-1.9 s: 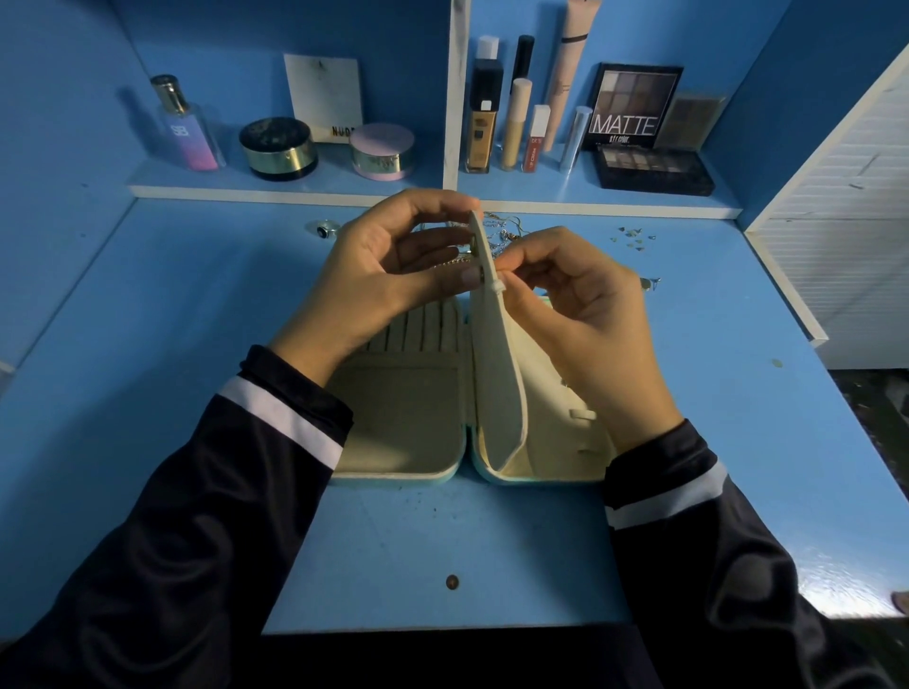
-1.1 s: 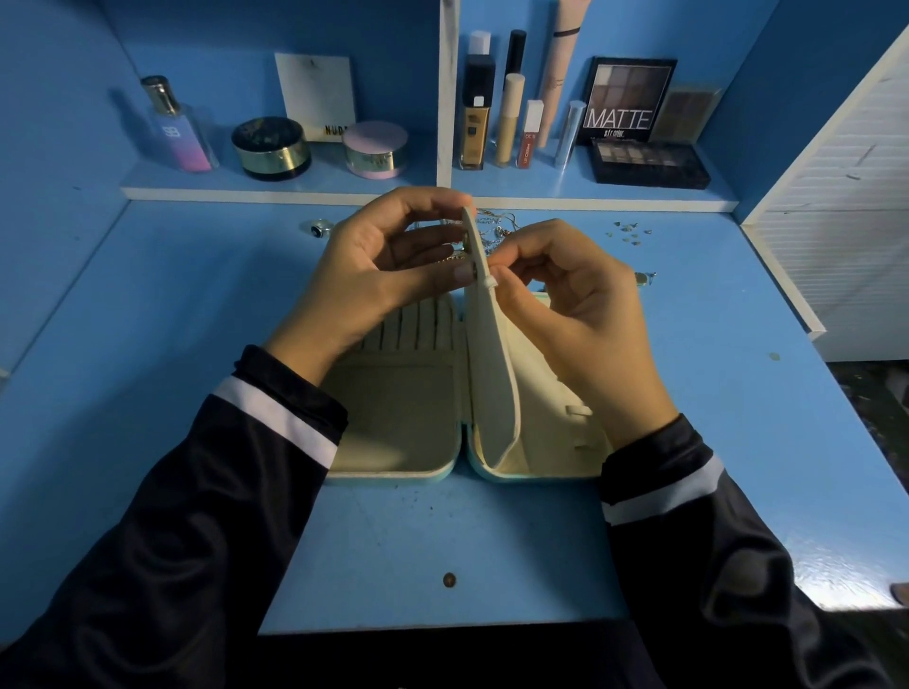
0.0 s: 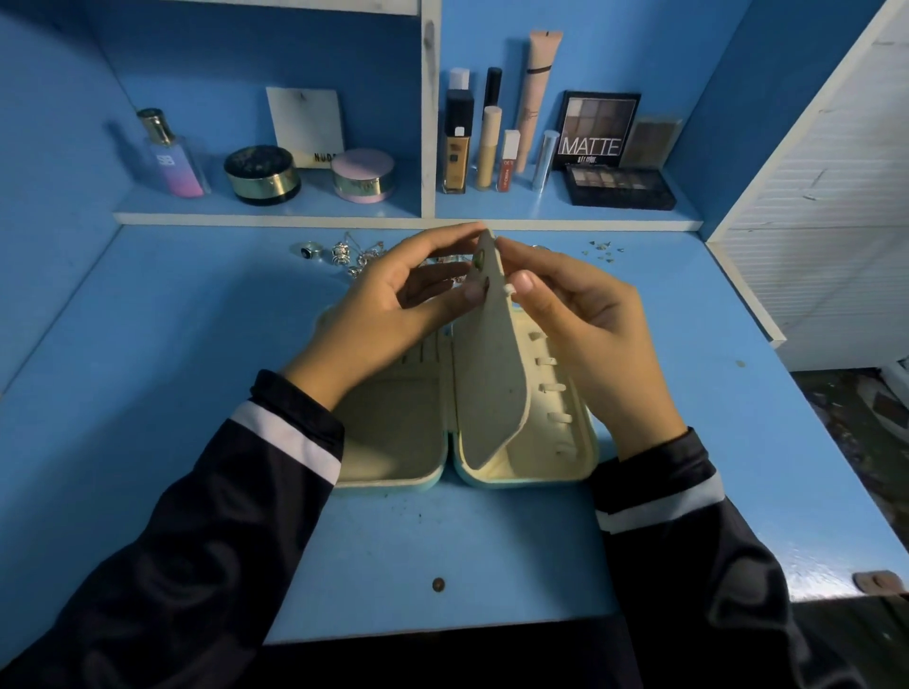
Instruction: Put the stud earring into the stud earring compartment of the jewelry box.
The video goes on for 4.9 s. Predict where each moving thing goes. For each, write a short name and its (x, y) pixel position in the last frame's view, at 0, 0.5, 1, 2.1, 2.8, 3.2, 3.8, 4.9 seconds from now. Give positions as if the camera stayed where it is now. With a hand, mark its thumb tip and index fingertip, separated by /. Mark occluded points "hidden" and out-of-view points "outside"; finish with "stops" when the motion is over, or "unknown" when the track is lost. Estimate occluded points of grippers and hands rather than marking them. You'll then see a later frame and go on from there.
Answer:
beige perforated earring panel: (491, 362) (525, 374) (532, 399) (520, 397) stops
left hand: (481, 289)/(480, 228) (519, 328)/(515, 263) (546, 359)/(536, 294) (567, 267)/(573, 257) (584, 248)/(592, 246) (587, 251)/(596, 248) (621, 284)/(620, 282) (618, 275)/(620, 277)
right hand: (515, 279)/(501, 240) (573, 303)/(553, 272) (588, 348)/(569, 326) (642, 300)/(640, 286) (624, 247)/(619, 239) (618, 246)/(609, 242) (637, 238)/(634, 234) (644, 222)/(642, 229)

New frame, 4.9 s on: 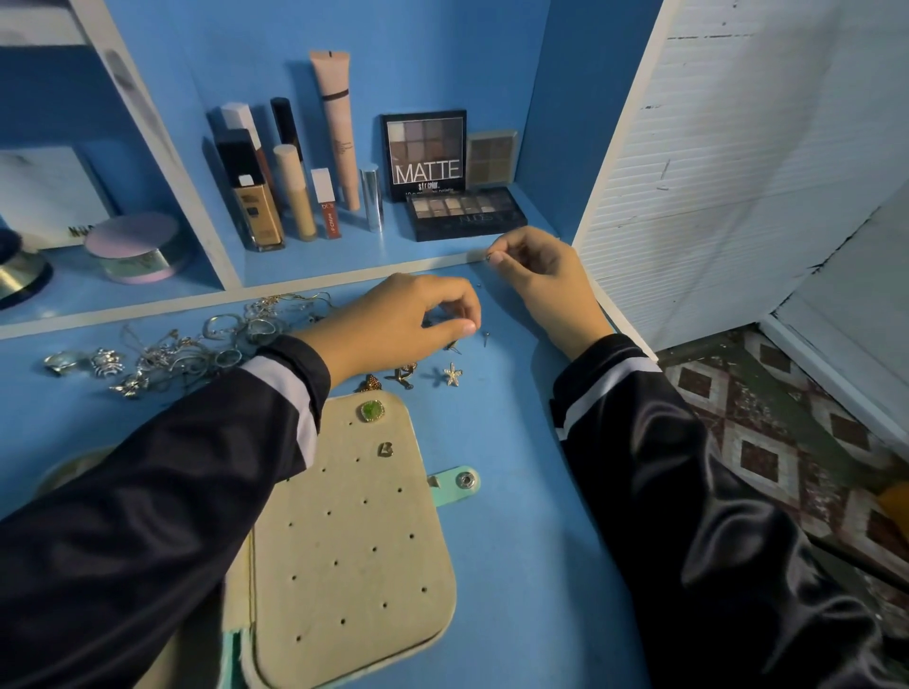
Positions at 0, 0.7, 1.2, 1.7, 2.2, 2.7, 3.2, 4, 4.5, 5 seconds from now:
beige perforated earring panel: (349, 537) (349, 537) (349, 537) (354, 535) (356, 546) (349, 551) (349, 548) (344, 549) (313, 563) (232, 591)
green stone stud earring: hidden (456, 314) (393, 380) (361, 462) (373, 491) (372, 480) (376, 483) (379, 463) (345, 465) (250, 464)
tiny earring back: (487, 256) (495, 295) (436, 383) (419, 437) (420, 436) (416, 431) (417, 435) (414, 435) (387, 429) (277, 424)
left hand: (471, 323)/(474, 324) (447, 320)/(458, 310) (387, 388)/(398, 370) (355, 460)/(362, 460) (369, 491)/(371, 483) (365, 480)/(372, 473) (369, 486)/(378, 475) (367, 475)/(377, 452) (329, 465)/(337, 410) (236, 462)/(248, 375)
right hand: (492, 253)/(492, 261) (506, 289)/(501, 292) (453, 372)/(445, 380) (433, 446)/(422, 447) (436, 446)/(425, 448) (431, 436)/(419, 446) (429, 437)/(418, 445) (434, 443)/(420, 443) (405, 431)/(395, 436) (302, 419)/(289, 428)

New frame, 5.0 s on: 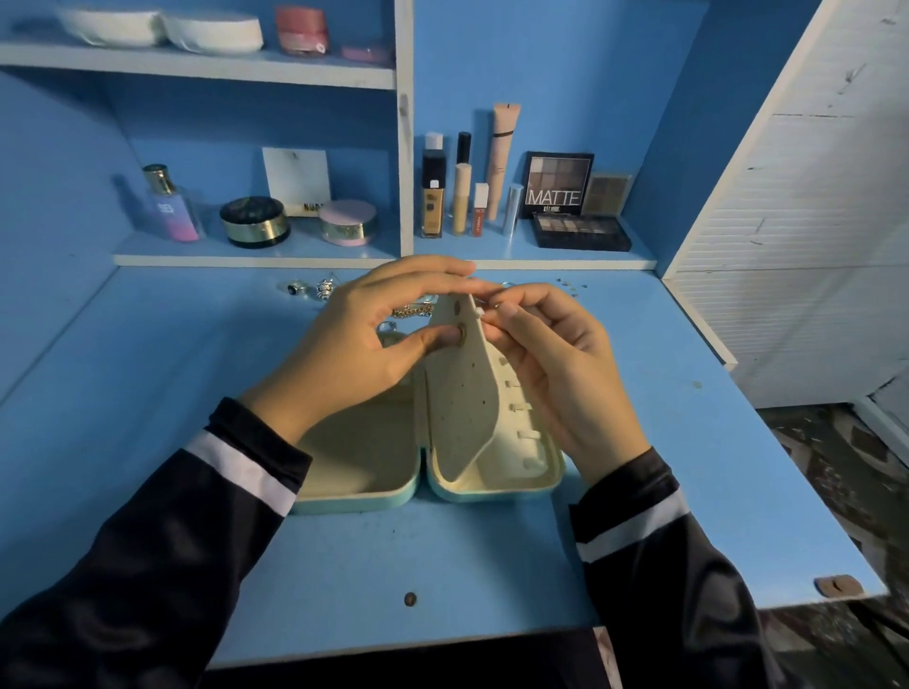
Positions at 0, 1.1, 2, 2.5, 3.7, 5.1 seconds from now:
beige perforated earring panel: (462, 386) (443, 390) (445, 392) (447, 391) (447, 389) (476, 377)
green stone stud earring: (462, 334) (426, 331) (427, 333) (429, 333) (433, 334) (475, 336)
tiny earring back: (490, 307) (451, 333) (448, 332) (446, 333) hidden hidden
left hand: (459, 327)/(475, 278) (425, 325)/(427, 282) (426, 327)/(426, 282) (428, 327)/(426, 285) (430, 327)/(429, 279) (467, 336)/(463, 284)
right hand: (504, 308)/(498, 310) (460, 336)/(453, 329) (457, 339)/(449, 326) (451, 341)/(445, 323) (449, 341)/(445, 328) (504, 327)/(492, 298)

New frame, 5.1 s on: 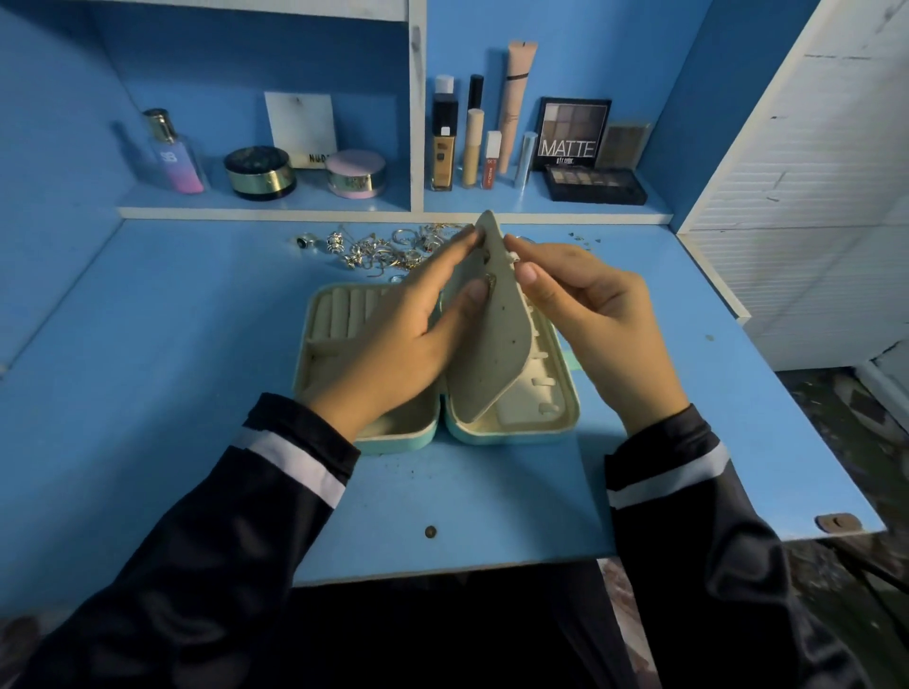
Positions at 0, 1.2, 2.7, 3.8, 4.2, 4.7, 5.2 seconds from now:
beige perforated earring panel: (490, 327) (513, 365) stops
green stone stud earring: (490, 284) (540, 330) stops
bronze metal stud earring: hidden (546, 287) (543, 281) (540, 281) (539, 279) (550, 253) (554, 246)
left hand: (482, 282)/(477, 231) (527, 361)/(523, 300) (541, 269)/(542, 271) (549, 270)/(539, 273) (538, 271)/(540, 273) (550, 245)/(552, 242) (555, 235)/(553, 237)
right hand: (521, 271)/(509, 241) (558, 356)/(550, 333) (603, 239)/(599, 232) (609, 231)/(601, 233) (614, 224)/(607, 225) (618, 227)/(608, 226) (609, 232)/(609, 229)

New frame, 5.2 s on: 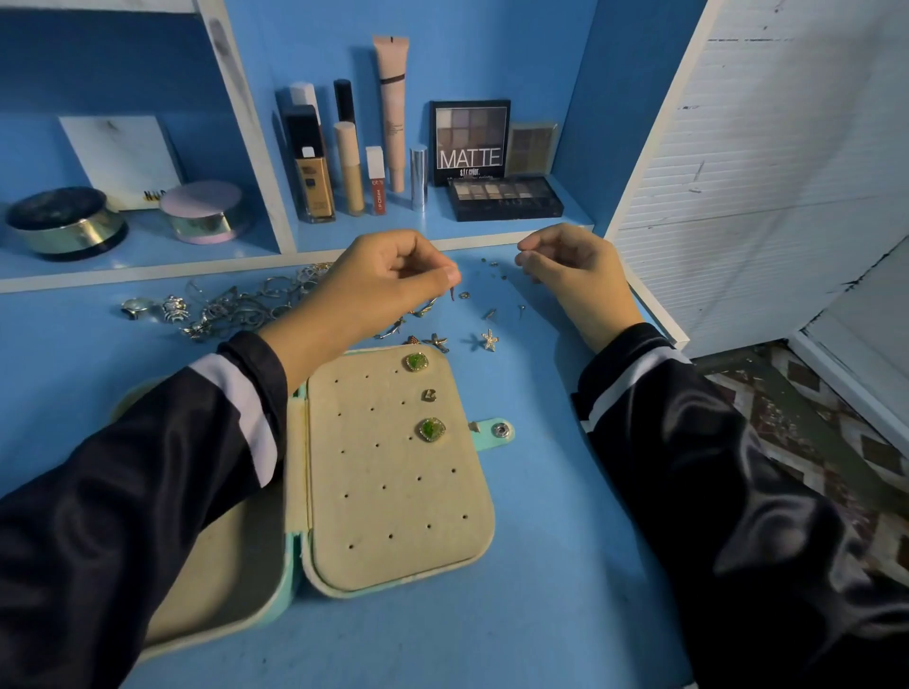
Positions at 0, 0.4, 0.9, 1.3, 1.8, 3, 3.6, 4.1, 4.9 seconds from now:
beige perforated earring panel: (398, 467) (398, 467) (398, 467) (404, 470) (404, 472) (393, 457) (392, 461) (390, 462) (319, 468)
bronze metal stud earring: (452, 290) (443, 299) (400, 362) (399, 450) (409, 463) (415, 458) (418, 455) (408, 472) (333, 450)
tiny earring back: (518, 254) (515, 279) (481, 352) (469, 413) (476, 409) (459, 389) (457, 394) (456, 393) (376, 393)
left hand: (453, 273)/(451, 276) (442, 284)/(442, 282) (397, 348)/(399, 343) (400, 418)/(402, 421) (409, 435)/(413, 434) (413, 449)/(408, 436) (414, 444)/(418, 436) (415, 449)/(423, 441) (337, 422)/(355, 362)
right hand: (523, 257)/(522, 253) (524, 281)/(521, 277) (489, 353)/(484, 355) (479, 419)/(472, 426) (488, 410)/(480, 414) (475, 401)/(463, 394) (475, 402)/(464, 393) (471, 404)/(462, 394) (393, 407)/(378, 399)

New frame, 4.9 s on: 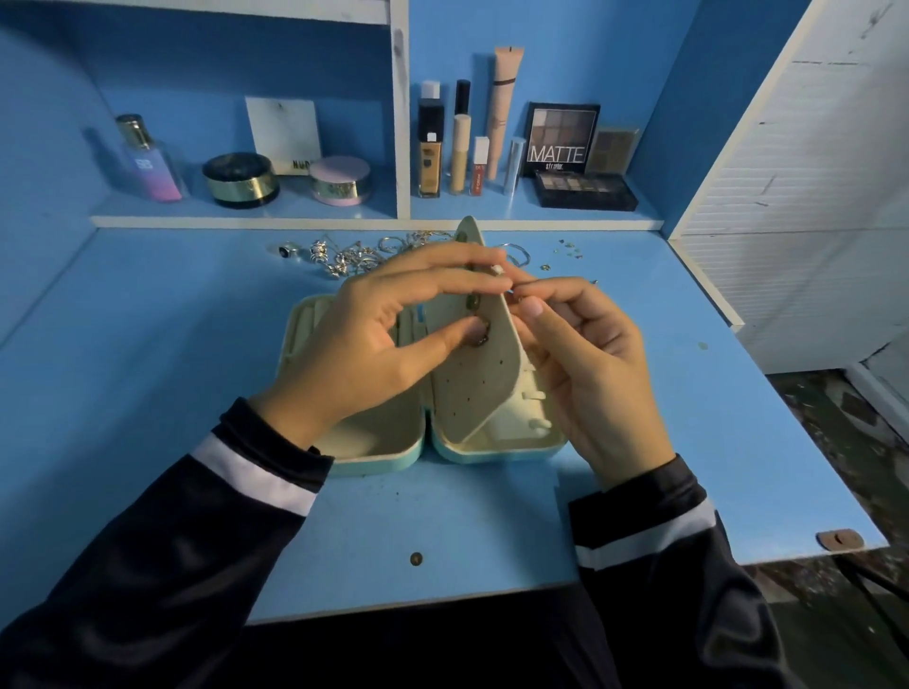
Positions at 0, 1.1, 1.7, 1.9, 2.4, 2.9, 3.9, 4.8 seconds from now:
beige perforated earring panel: (474, 341) (447, 340) stops
bronze metal stud earring: (480, 334) (445, 329) stops
tiny earring back: (516, 297) (471, 316) (471, 316) (471, 319) (468, 318) (467, 319) hidden hidden
left hand: (476, 322)/(497, 278) (443, 315)/(449, 278) (443, 316)/(449, 277) (443, 318)/(449, 277) (444, 315)/(447, 277) (441, 318)/(448, 274) (443, 318)/(446, 268) (444, 316)/(444, 264)
right hand: (526, 308)/(516, 301) (474, 326)/(463, 308) (478, 326)/(469, 306) (475, 329)/(470, 297) (470, 327)/(462, 309) (471, 328)/(469, 314) stops

